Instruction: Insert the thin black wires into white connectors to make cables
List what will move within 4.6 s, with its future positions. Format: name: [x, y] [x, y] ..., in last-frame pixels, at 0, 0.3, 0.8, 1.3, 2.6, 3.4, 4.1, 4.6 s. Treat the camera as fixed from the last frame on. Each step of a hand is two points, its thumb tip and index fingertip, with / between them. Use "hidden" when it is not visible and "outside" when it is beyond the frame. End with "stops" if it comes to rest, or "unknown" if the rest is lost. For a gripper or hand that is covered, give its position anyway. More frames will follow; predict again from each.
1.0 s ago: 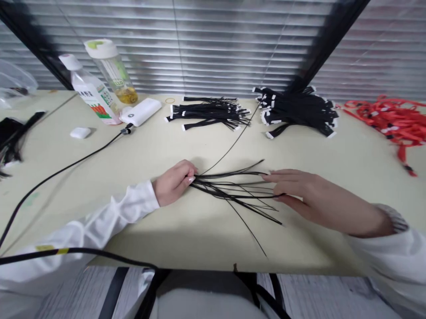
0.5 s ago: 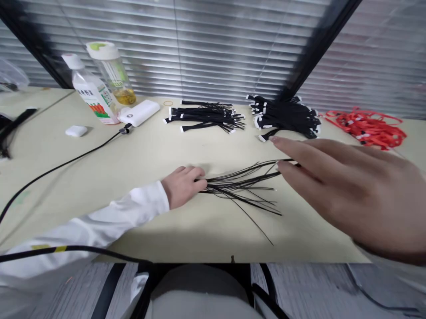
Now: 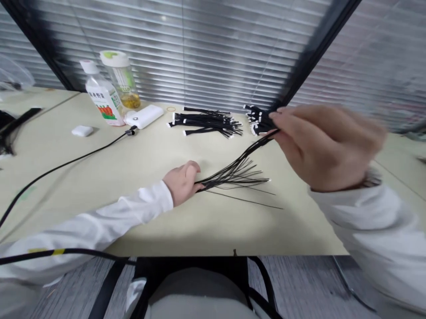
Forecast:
black wire harness with white connectors: [233, 174] [226, 164] [215, 176] [212, 177] [225, 196] [222, 202] [223, 203] [223, 210]
left hand: [203, 184]/[200, 176] [196, 168]/[189, 173] [193, 153]/[191, 163] [186, 151]/[188, 167] [203, 170]/[210, 178] [203, 166]/[205, 187] [204, 169]/[207, 189] [210, 174]/[208, 199]
right hand: [276, 134]/[272, 120] [278, 116]/[276, 117] [196, 142]/[199, 150] [213, 151]/[211, 146] [215, 192]/[220, 199] [222, 192]/[229, 199] [238, 176]/[235, 168] [225, 186]/[220, 191]

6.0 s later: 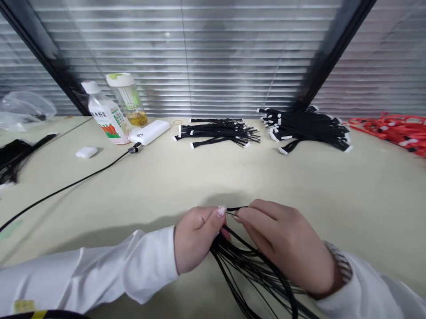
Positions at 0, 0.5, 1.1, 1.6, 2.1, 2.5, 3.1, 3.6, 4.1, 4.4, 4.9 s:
black wire harness with white connectors: [252, 264] [241, 236] [243, 237] [245, 246] [252, 252] [249, 252] [248, 254] [248, 254] [249, 259] [251, 261] [248, 252]
left hand: [229, 205]/[227, 239] [212, 184]/[216, 207] [215, 189]/[220, 212] [221, 191]/[220, 214] [221, 193]/[219, 219] [220, 193]/[219, 219] [218, 193]/[220, 219] [216, 194]/[221, 221] [225, 204]/[223, 233] [226, 206]/[224, 237] [221, 195]/[221, 219]
right hand: [247, 219]/[239, 226] [244, 230]/[258, 246] [237, 233]/[242, 244] [241, 230]/[244, 240] [338, 172]/[323, 143] [251, 211]/[250, 220] [252, 208]/[265, 228] [251, 207]/[264, 226] [244, 213]/[248, 229] [243, 213]/[249, 230] [248, 217]/[251, 200]

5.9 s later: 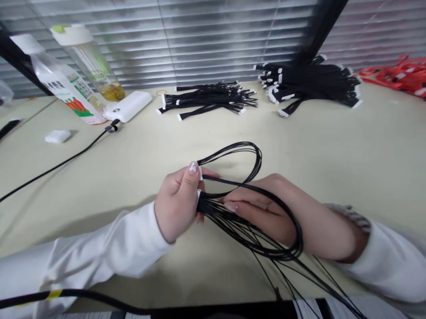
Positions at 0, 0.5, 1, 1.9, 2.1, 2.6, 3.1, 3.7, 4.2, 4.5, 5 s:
black wire harness with white connectors: [243, 213] [244, 211] [248, 218] [247, 223] [245, 223] [246, 223] [244, 219] [241, 217] [240, 210] [241, 214] [248, 222]
left hand: [202, 160]/[215, 180] [203, 160]/[213, 180] [206, 161]/[212, 193] [211, 164]/[215, 191] [213, 163]/[216, 188] [214, 161]/[215, 188] [203, 158]/[211, 186] [203, 157]/[212, 188] [201, 153]/[208, 182] [202, 157]/[210, 184] [210, 166]/[218, 192]
right hand: [234, 204]/[237, 224] [263, 177]/[265, 183] [264, 170]/[256, 167] [256, 161]/[257, 168] [260, 154]/[262, 164] [255, 162]/[256, 171] [276, 141]/[276, 151] [288, 133]/[288, 135] [318, 120]/[313, 112] [276, 149]/[278, 119] [254, 162]/[255, 171]

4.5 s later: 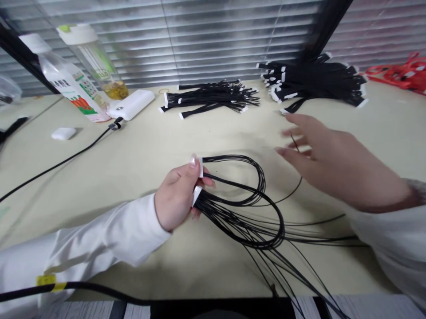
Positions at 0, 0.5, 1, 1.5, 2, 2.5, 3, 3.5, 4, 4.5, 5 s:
black wire harness with white connectors: [240, 211] [246, 218] [262, 198] [257, 189] [261, 120] [243, 138] [248, 172] [280, 187] [280, 211] [260, 197] [294, 187]
left hand: [202, 154]/[210, 181] [210, 162]/[218, 189] [222, 192]/[218, 188] [211, 184]/[212, 180] [185, 151]/[190, 146] [195, 153]/[190, 151] [198, 157]/[190, 148] [233, 174]/[229, 164] [245, 187]/[234, 185] [231, 151]/[229, 167] [249, 183]/[243, 184]
right hand: [277, 147]/[279, 117] [254, 160]/[255, 168] [282, 129]/[284, 138] [275, 143]/[281, 147] [354, 109]/[367, 81] [285, 181]/[276, 135] [343, 216]/[306, 203] [357, 233]/[344, 222] [347, 288]/[346, 299] [351, 269]/[328, 269] [421, 236]/[382, 257]

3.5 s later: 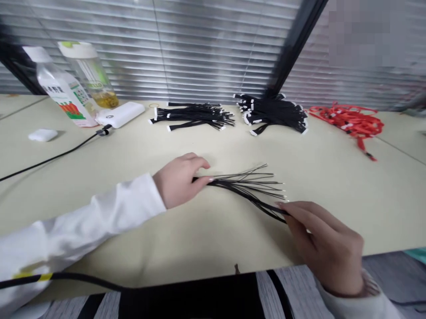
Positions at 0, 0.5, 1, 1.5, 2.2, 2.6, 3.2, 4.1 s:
black wire harness with white connectors: [243, 188] [243, 206] [228, 195] [251, 186] [229, 182] [217, 165] [213, 184] [212, 198]
left hand: [209, 178]/[207, 170] [219, 189]/[211, 188] [208, 159]/[207, 172] [223, 186]/[218, 188] [189, 195]/[182, 186] [179, 177]/[173, 177] [186, 150]/[184, 166] [179, 160]/[181, 179]
right hand: [290, 218]/[280, 209] [282, 256]/[275, 256] [284, 242]/[270, 244] [303, 206]/[286, 220] [290, 130]/[292, 111] [290, 106]/[291, 95] [189, 145]/[191, 146] [229, 176]/[244, 182]

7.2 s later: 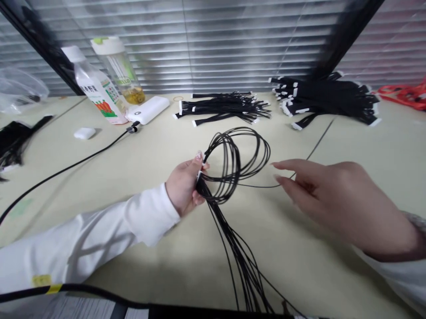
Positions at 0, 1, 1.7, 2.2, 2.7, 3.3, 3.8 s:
black wire harness with white connectors: [228, 184] [237, 192] [237, 191] [238, 188] [251, 215] [256, 227] [257, 231]
left hand: [209, 153]/[206, 169] [207, 152]/[210, 171] [208, 152]/[209, 172] [207, 153]/[208, 171] [221, 164]/[218, 181] [228, 169]/[221, 193] [230, 172]/[222, 195]
right hand: [284, 180]/[276, 171] [249, 185]/[247, 173] [247, 186]/[273, 161] [269, 185]/[258, 192] [371, 162]/[368, 145] [244, 177]/[248, 188] [245, 178]/[246, 187]

